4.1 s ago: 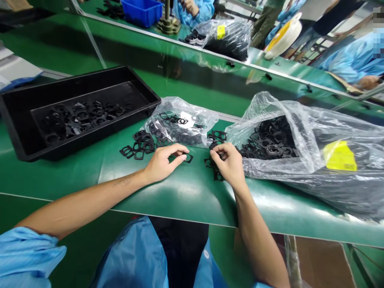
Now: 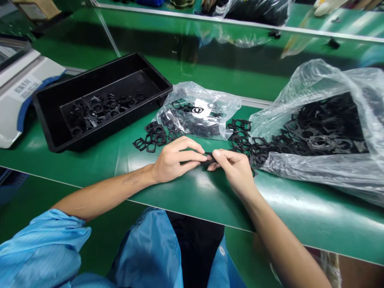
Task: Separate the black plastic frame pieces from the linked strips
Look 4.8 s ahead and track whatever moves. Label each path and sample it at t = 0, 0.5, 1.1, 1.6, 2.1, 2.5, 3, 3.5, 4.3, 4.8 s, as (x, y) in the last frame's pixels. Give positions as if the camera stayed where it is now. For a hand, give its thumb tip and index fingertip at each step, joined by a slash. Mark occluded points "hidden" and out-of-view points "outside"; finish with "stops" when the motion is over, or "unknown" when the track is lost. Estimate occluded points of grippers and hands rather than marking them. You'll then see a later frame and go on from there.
left hand: (202, 158)/(206, 160) (201, 152)/(204, 151) (201, 153)/(198, 155) (206, 156)/(197, 152) (206, 159)/(202, 156) (204, 158)/(202, 154) (204, 165)/(202, 160) (207, 158)/(200, 155) stops
right hand: (212, 149)/(208, 159) (208, 159)/(209, 158) (207, 160)/(208, 163) (207, 158)/(206, 156) (206, 158)/(214, 163) (205, 156)/(210, 159) (207, 158)/(213, 164) (206, 154)/(208, 158) (209, 152)/(208, 150) (205, 155)/(208, 159)

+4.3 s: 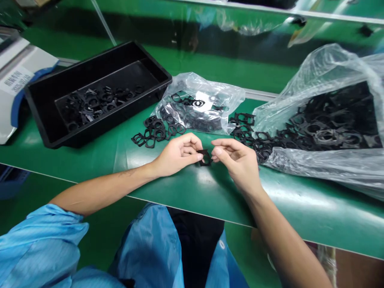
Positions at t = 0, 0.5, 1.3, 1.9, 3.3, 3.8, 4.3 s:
left hand: (206, 156)/(199, 148) (206, 152)/(199, 148) (207, 151)/(201, 148) (206, 153)/(203, 146) (207, 156)/(202, 153) (209, 160)/(202, 156) (208, 156)/(203, 151)
right hand: (210, 147)/(210, 145) (207, 151)/(209, 154) (205, 157)/(207, 160) (207, 155)/(211, 159) (209, 155)/(212, 159) (207, 155)/(207, 154) (208, 153)/(208, 151)

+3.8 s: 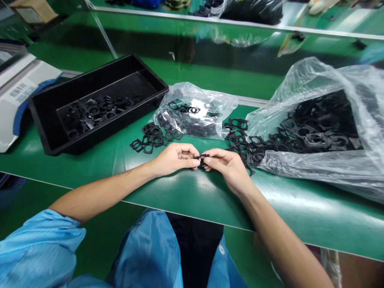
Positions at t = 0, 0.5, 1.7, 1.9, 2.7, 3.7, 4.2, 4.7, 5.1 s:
left hand: (203, 164)/(198, 160) (203, 159)/(198, 155) stops

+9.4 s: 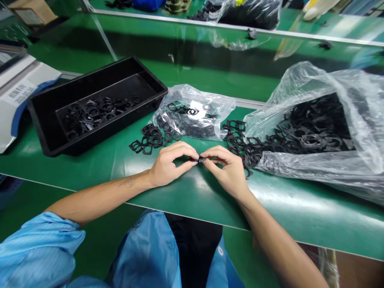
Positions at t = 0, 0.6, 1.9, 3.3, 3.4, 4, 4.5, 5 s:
left hand: (196, 160)/(197, 160) (192, 155)/(199, 151) (156, 134)/(157, 131) (196, 156)/(199, 153) (197, 158)/(200, 156) (196, 160)/(200, 161) (199, 160)/(196, 156) (195, 151)/(192, 147)
right hand: (202, 157)/(199, 157) (202, 159)/(205, 152) (227, 146)/(219, 145) (204, 155)/(203, 156) (203, 156)/(203, 157) (198, 166)/(204, 164) (200, 162)/(208, 161) (203, 152)/(205, 153)

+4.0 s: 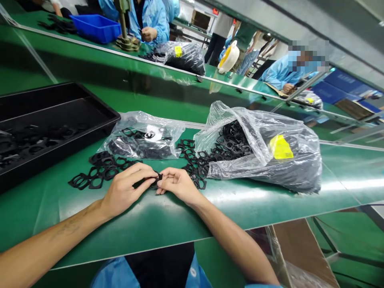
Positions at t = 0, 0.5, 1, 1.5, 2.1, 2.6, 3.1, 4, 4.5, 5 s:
black plastic frame piece: (158, 179) (159, 174) (158, 167) (154, 171) stops
left hand: (152, 178)/(156, 178) (155, 177)/(153, 174) (150, 169)/(147, 166) (149, 168)/(148, 166) (148, 167)/(147, 166) (148, 168)/(146, 167) (150, 170)/(148, 171) stops
right hand: (153, 184)/(160, 180) (156, 179)/(164, 177) (157, 169)/(161, 169) (152, 175)/(157, 172) (151, 177)/(156, 173) (151, 177)/(156, 173) (150, 178)/(155, 174) stops

